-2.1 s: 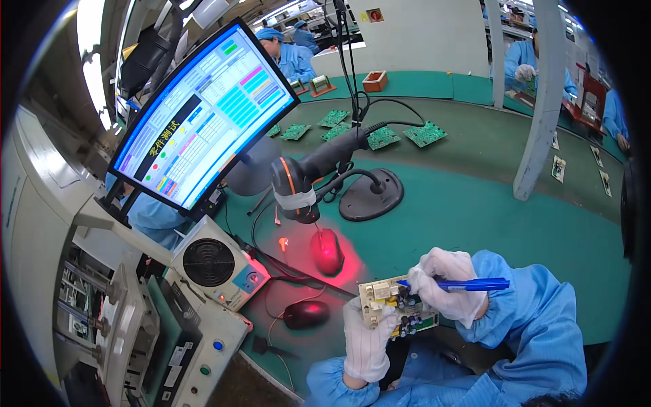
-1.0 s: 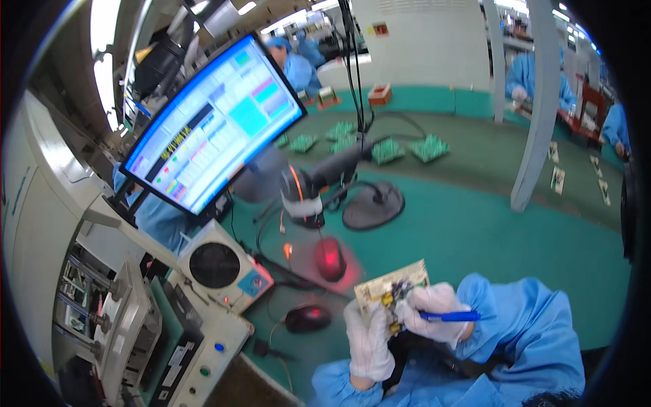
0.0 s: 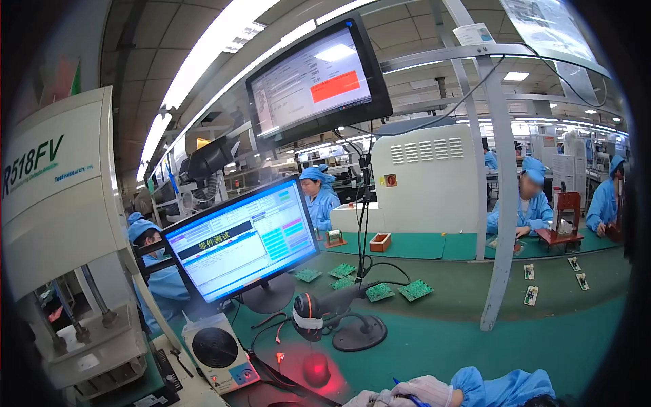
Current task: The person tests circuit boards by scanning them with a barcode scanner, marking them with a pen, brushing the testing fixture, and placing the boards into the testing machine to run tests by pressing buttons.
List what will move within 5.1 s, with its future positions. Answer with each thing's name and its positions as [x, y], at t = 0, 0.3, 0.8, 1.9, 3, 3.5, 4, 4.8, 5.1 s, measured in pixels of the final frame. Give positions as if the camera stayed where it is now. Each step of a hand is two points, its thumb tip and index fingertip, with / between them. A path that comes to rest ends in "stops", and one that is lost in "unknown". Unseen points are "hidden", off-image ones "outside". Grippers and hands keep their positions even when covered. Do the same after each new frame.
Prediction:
blue marker pen: [413, 398] [424, 405] [473, 393] [518, 288] hidden hidden outside outside outside
narrow cream circuit board: [380, 391] [380, 400] outside [427, 357] hidden hidden hidden hidden hidden
narrow cream circuit board: [411, 400] [420, 404] outside [514, 300] hidden hidden hidden hidden hidden
left hand: [384, 393]/[379, 399] [380, 402]/[389, 406] [368, 385]/[379, 399] [412, 336]/[423, 343] [473, 332]/[462, 317] outside outside/[330, 394] outside/[337, 404] outside
right hand: [393, 404]/[399, 399] outside [450, 391]/[452, 387] [518, 274]/[523, 274] unknown

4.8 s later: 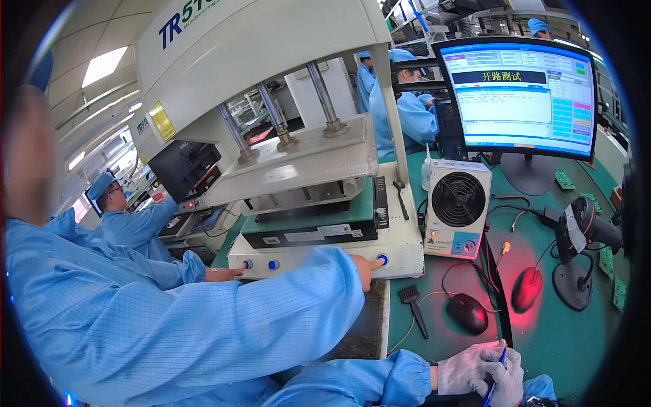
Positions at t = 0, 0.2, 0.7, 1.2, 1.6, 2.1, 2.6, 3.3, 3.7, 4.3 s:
left hand: [486, 352]/[509, 345] [492, 366]/[504, 363] [349, 290]/[350, 288] [465, 359]/[474, 363] [482, 358]/[497, 359] [482, 364]/[494, 365] [479, 385]/[489, 387] [478, 385]/[486, 381] [481, 368]/[489, 371] [473, 364]/[482, 369]
right hand: [479, 379]/[485, 364] [469, 390]/[484, 364] [465, 395]/[479, 368] [483, 379]/[479, 367] [478, 382]/[480, 365] [466, 396]/[479, 370] [460, 397]/[477, 369] stops

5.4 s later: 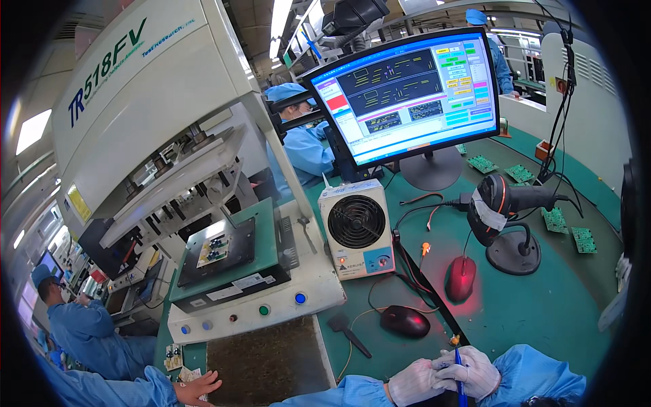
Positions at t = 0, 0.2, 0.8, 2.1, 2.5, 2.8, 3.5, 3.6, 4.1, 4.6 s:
blue marker pen: [461, 377] [460, 378] [464, 370] [515, 405] hidden hidden [543, 391] [488, 396] [420, 375] [408, 377]
left hand: [445, 382]/[449, 378] [442, 384]/[443, 380] [449, 384]/[449, 380] outside unknown
right hand: [435, 389]/[442, 374] [438, 385]/[440, 376] [450, 373]/[449, 373] outside/[487, 356] unknown

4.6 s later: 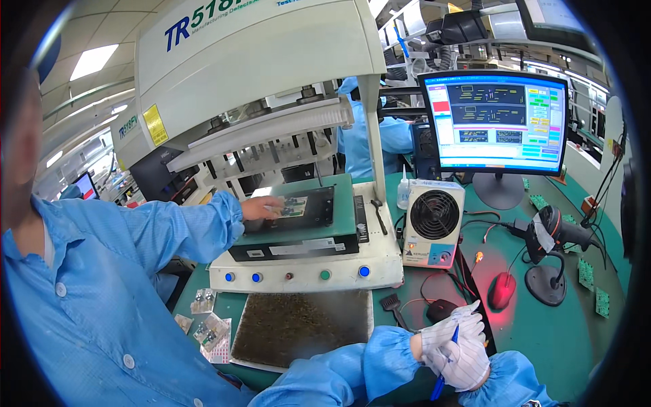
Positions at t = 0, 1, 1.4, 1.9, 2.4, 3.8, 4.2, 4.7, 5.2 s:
blue marker pen: [447, 362] [452, 374] [469, 358] [462, 361] [478, 353] [536, 337] [536, 331] hidden [598, 319]
left hand: [475, 342]/[477, 335] [495, 345]/[499, 316] [461, 278]/[482, 279] [455, 276]/[494, 272] [431, 280]/[457, 259] [463, 341]/[514, 326] [472, 338]/[521, 320] [479, 372]/[497, 304] [362, 347]/[351, 313]
right hand: [429, 363]/[435, 348] [430, 370]/[432, 358] [469, 348]/[481, 325] [449, 356]/[454, 348] [453, 354]/[463, 341] [513, 330]/[527, 323] [517, 322]/[532, 321] unknown

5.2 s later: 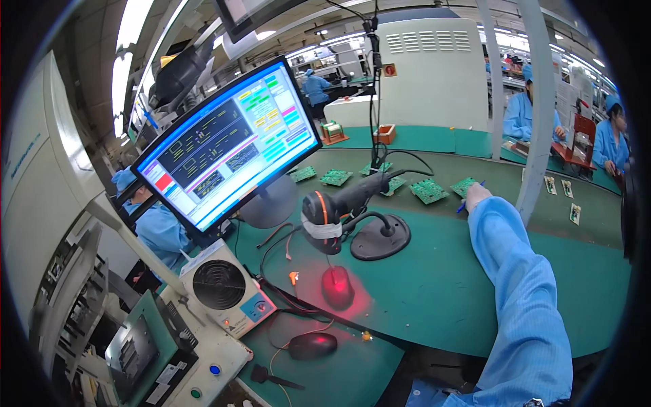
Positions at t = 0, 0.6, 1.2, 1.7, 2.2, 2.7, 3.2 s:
blue marker pen: [469, 198] [500, 178] [405, 364] [281, 393] [331, 385] [375, 348] [372, 349]
green and cream double circuit board: [466, 188] [483, 164] [310, 373] [218, 399] [130, 357] stops
left hand: outside/[244, 403] outside/[246, 402] [349, 400]/[264, 382] outside/[189, 392] [136, 380]/[121, 348] [134, 373]/[125, 345] [134, 376]/[122, 351]
right hand: [471, 199]/[472, 198] [500, 163]/[503, 167] [355, 360]/[348, 352] [246, 396]/[253, 395] [295, 381]/[295, 379] [342, 337]/[350, 345] [338, 335]/[346, 343]

